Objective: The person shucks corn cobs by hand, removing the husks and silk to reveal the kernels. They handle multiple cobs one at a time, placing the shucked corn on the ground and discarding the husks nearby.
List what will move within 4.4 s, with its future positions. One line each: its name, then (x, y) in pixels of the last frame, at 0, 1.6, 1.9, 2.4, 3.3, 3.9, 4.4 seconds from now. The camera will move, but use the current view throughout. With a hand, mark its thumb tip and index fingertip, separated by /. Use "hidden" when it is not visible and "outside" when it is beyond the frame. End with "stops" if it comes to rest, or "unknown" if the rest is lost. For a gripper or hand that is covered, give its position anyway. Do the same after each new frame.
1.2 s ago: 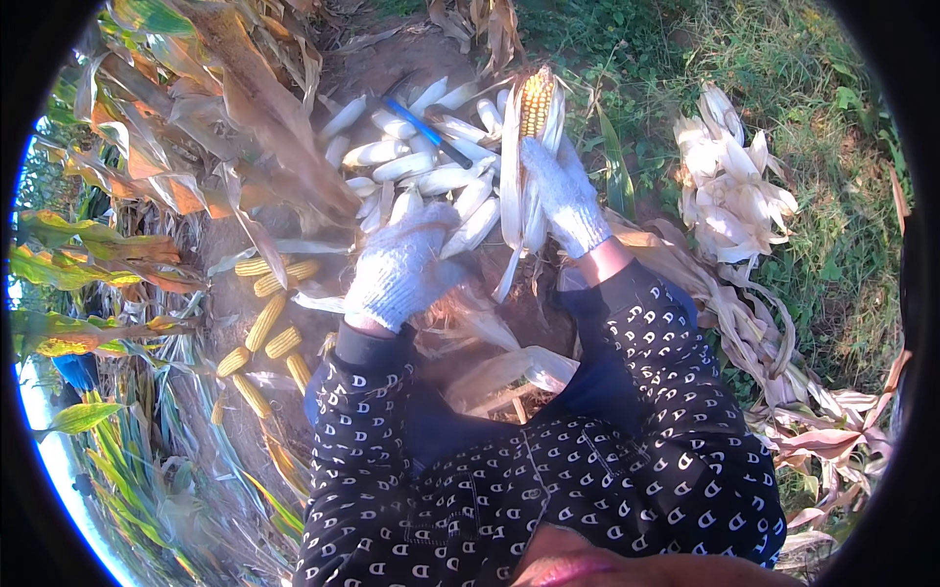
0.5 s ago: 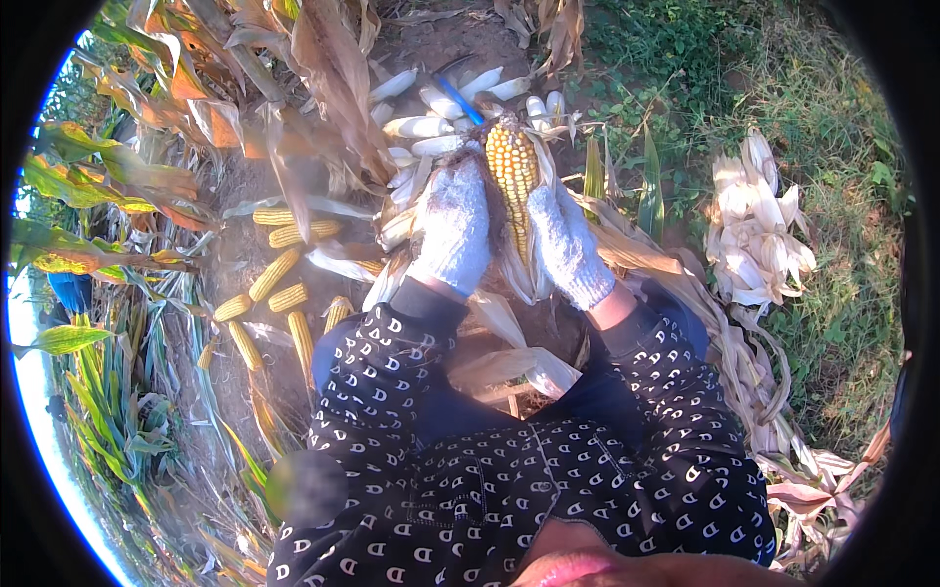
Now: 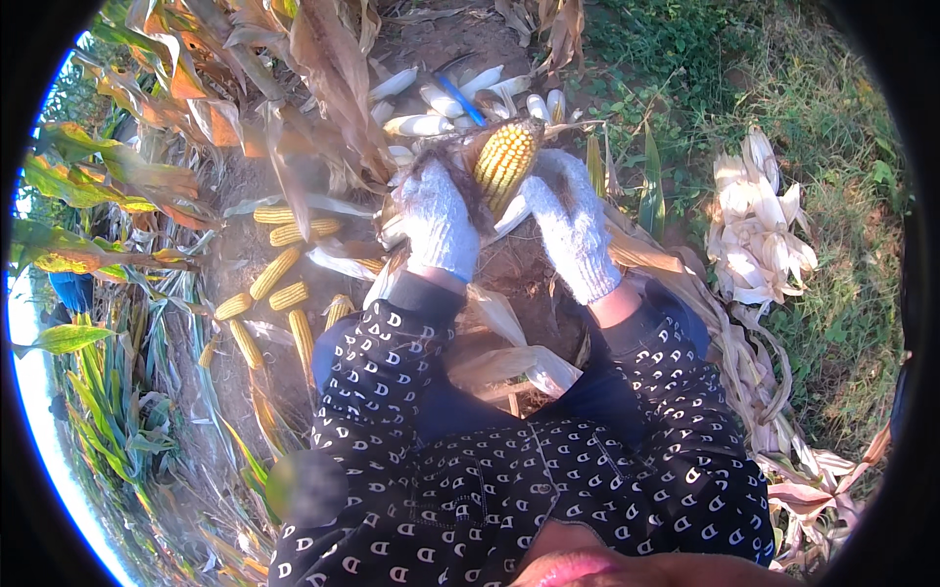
corn cob: (504, 164) (530, 162) (560, 155) (606, 139) (599, 171) (603, 178) (560, 174)
pale corn husk: (492, 217) (519, 240) (543, 215) (536, 204) (572, 324) (613, 314) (562, 314)
left hand: (430, 158)/(448, 149) (439, 158)/(453, 154) (430, 154)/(436, 141) (423, 160)/(406, 121) (562, 247)/(564, 210) (584, 283)/(588, 247) (521, 227)/(547, 215)
right hand: (522, 188)/(535, 152) (520, 200)/(521, 156) (556, 176)/(559, 152) (599, 147)/(598, 129) (642, 154)/(611, 124) (659, 146)/(613, 126) (532, 211)/(566, 138)

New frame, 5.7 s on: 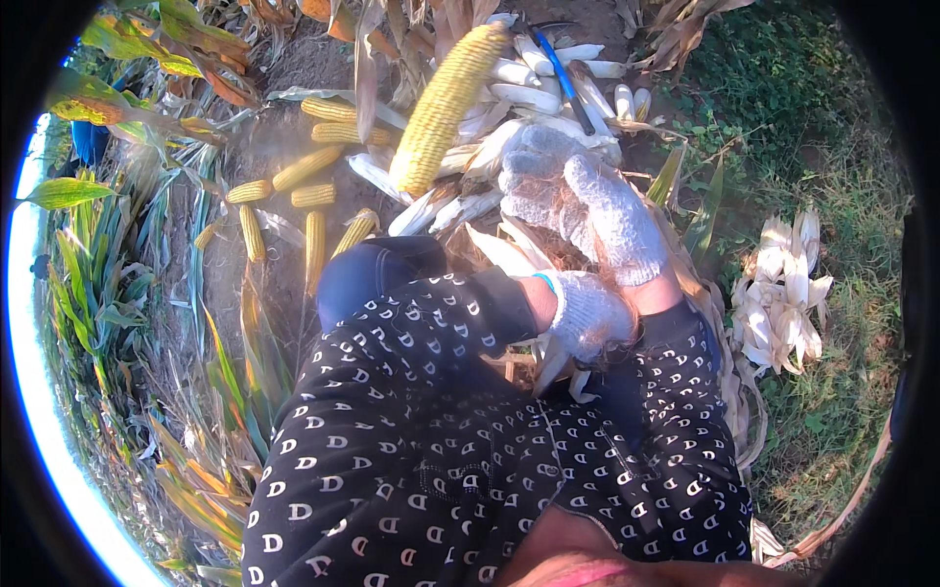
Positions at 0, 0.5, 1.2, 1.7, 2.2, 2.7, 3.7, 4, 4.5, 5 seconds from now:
corn cob: (445, 110) (224, 215) stops
corn cob: (558, 191) (558, 191) (558, 191) (542, 219) (549, 209) (596, 139) (586, 134) (576, 154) (648, 141) (694, 171)
pale corn husk: (521, 252) (615, 238) (804, 262) stops
pale corn husk: hidden hidden hidden hidden hidden (595, 140) (582, 135) (572, 154) (584, 128) (627, 187)
left hand: (587, 360)/(607, 349) (637, 186)/(642, 133) (510, 112)/(521, 83) (508, 137)/(514, 110) (551, 100)/(552, 72) (557, 66)/(562, 37) (543, 81)/(548, 73) (547, 131)/(546, 95) (570, 89)/(579, 93) (616, 171)/(626, 144)
right hand: (589, 177)/(538, 137) (623, 224)/(617, 178) (584, 183)/(582, 171) (560, 208)/(559, 204) (557, 237)/(570, 220) (602, 140)/(581, 119) (586, 202)/(617, 144) (571, 207)/(599, 144) (655, 138)/(625, 110) (727, 161)/(705, 141)

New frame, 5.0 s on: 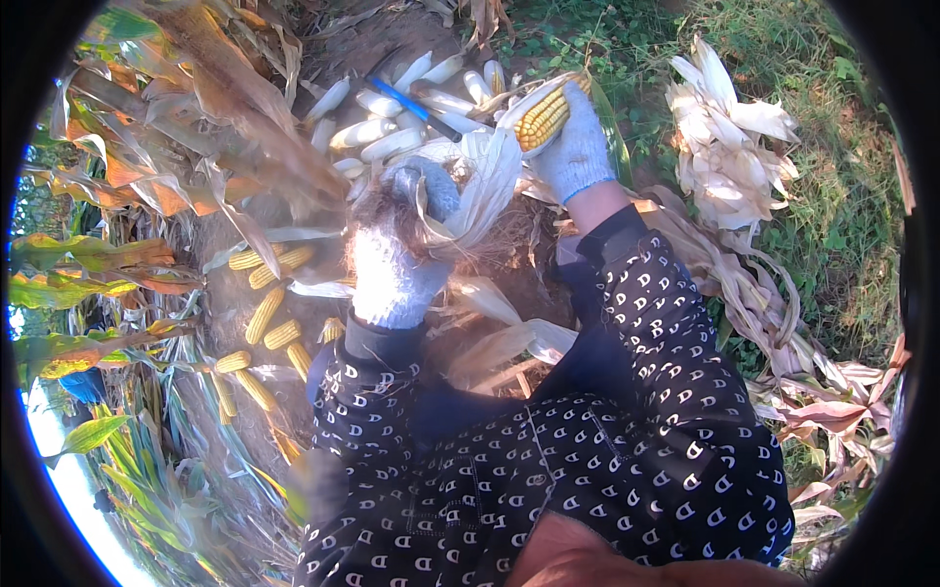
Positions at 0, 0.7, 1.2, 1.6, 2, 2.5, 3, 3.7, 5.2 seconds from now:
corn cob: (543, 116) (475, 187) (454, 177) (459, 187) (454, 187) (464, 179) (517, 128) (506, 123) (423, 164)
pale corn husk: (482, 183) (537, 299) (539, 292) (546, 298) (535, 303) (515, 294) (518, 231) (536, 265) (546, 325)
left hand: (438, 192)/(437, 159) (439, 154)/(418, 133) (383, 156)/(400, 133) (382, 138)/(417, 128) (369, 149)/(398, 135) (368, 159)/(382, 142) (315, 159)/(338, 147) (512, 196)/(457, 127) (520, 283)/(512, 276)
right hand: (568, 82)/(539, 80) (452, 205)/(441, 164) (448, 211)/(448, 163) (452, 206)/(438, 173) (452, 209)/(437, 171) (430, 225)/(454, 147) (553, 93)/(506, 95) (489, 134)/(493, 94) (410, 238)/(422, 170)

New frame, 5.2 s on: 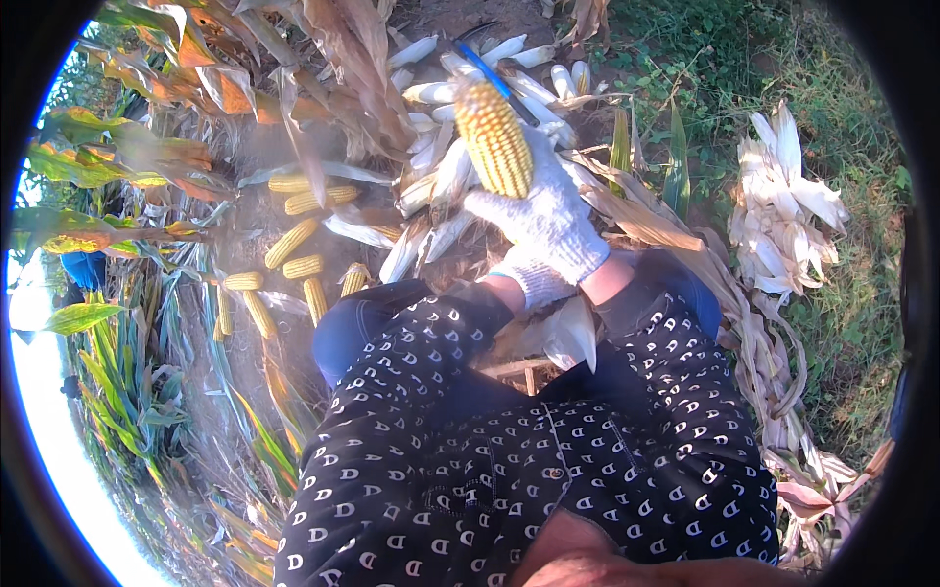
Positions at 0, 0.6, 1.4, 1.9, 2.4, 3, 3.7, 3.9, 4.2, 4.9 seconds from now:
corn cob: (493, 139) (291, 247) (259, 301) stops
corn cob: hidden hidden hidden (578, 185) (570, 201) (524, 144) (494, 182) (505, 179) (504, 175) (490, 149)
pale corn husk: (566, 330) (449, 249) (773, 199) stops
pale corn husk: hidden hidden hidden (578, 185) (570, 201) (524, 144) (494, 182) (505, 179) (504, 175) (495, 157)
left hand: (564, 280)/(557, 271) (555, 281)/(568, 242) (521, 124)/(498, 79) (513, 160)/(499, 118) (515, 177)/(504, 136) (454, 94)/(437, 86) (432, 93)/(452, 86) (428, 84)/(463, 78) (432, 100)/(465, 98) (451, 133)/(459, 116)
right hand: (479, 201)/(509, 140) (525, 155)/(490, 136) (704, 133)/(683, 133) (574, 202)/(578, 199) (582, 192)/(577, 199) (534, 134)/(501, 134) unknown

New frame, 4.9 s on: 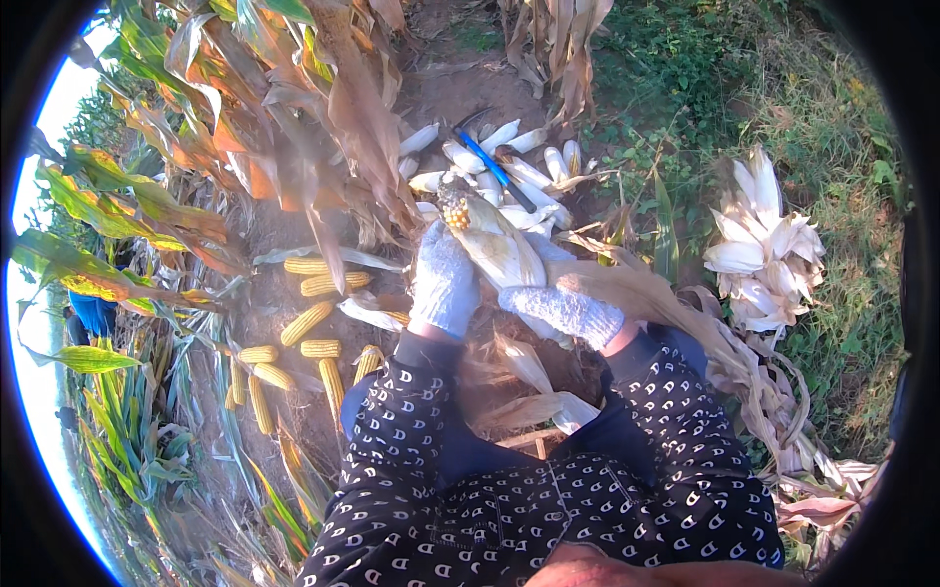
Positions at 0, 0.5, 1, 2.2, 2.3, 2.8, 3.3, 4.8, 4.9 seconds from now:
corn cob: (492, 242) (496, 245) (543, 210) (546, 224) (523, 225) (518, 227) (530, 220) (523, 260) (518, 261)
pale corn husk: (496, 249) (503, 250) (520, 232) (554, 344) (551, 358) (543, 369) (523, 305) (535, 384) (527, 381)
left hand: (456, 228)/(462, 211) (479, 259)/(480, 232) (469, 216)/(470, 207) (498, 230)/(494, 213) (504, 221)/(494, 198) (486, 216)/(486, 205) (460, 219)/(468, 203) (494, 217)/(488, 203) (476, 216)/(488, 208)
right hand: (499, 298)/(494, 234) (509, 284)/(503, 230) (496, 258)/(501, 238) (553, 224)/(549, 216) (528, 250)/(530, 230) (512, 261)/(523, 228) (510, 246)/(533, 214) (512, 274)/(500, 253) (509, 276)/(499, 256)

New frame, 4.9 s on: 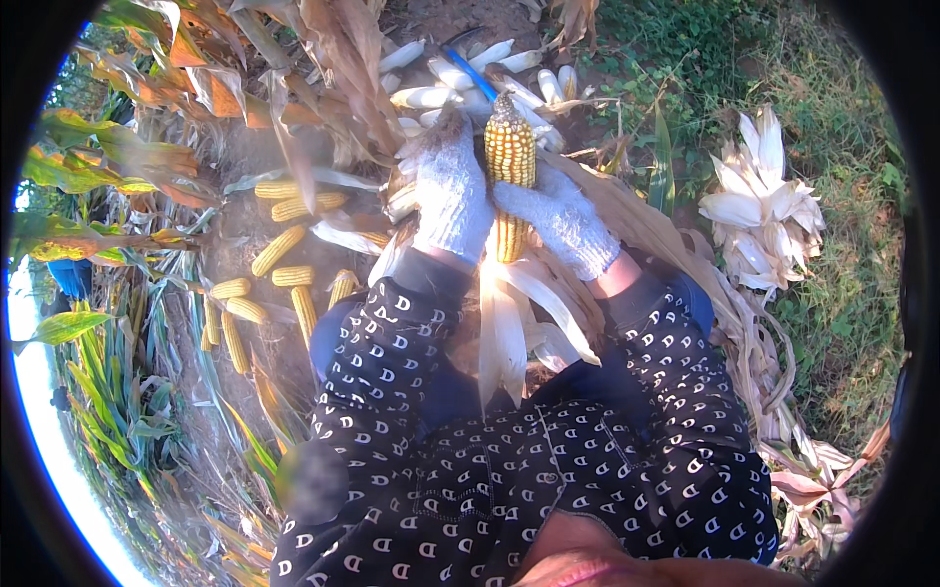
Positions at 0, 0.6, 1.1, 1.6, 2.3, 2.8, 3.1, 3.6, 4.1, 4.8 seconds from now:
corn cob: (510, 176) (533, 160) (592, 131) (605, 136) (530, 146) (592, 146) (426, 169) (243, 278) stops
pale corn husk: (514, 311) (499, 263) (490, 151) (505, 267) (524, 310) (495, 248) (465, 271) (539, 258) (767, 172) (755, 169)
left hand: (463, 125)/(478, 118) (439, 106)/(462, 111) (396, 92)/(382, 75) (563, 227)/(558, 168) (547, 220)/(535, 208) (582, 311)/(602, 289) (565, 346)/(572, 330) (530, 190)/(514, 150) (268, 173)/(263, 156) (400, 290)/(386, 270)
right hand: (499, 191)/(488, 170) (523, 157)/(526, 138) (605, 108)/(619, 90) (652, 104)/(621, 91) (514, 166)/(540, 101) (608, 118)/(594, 121) (458, 139)/(427, 159) (575, 212)/(557, 187) (763, 138)/(724, 128) (632, 119)/(609, 119)

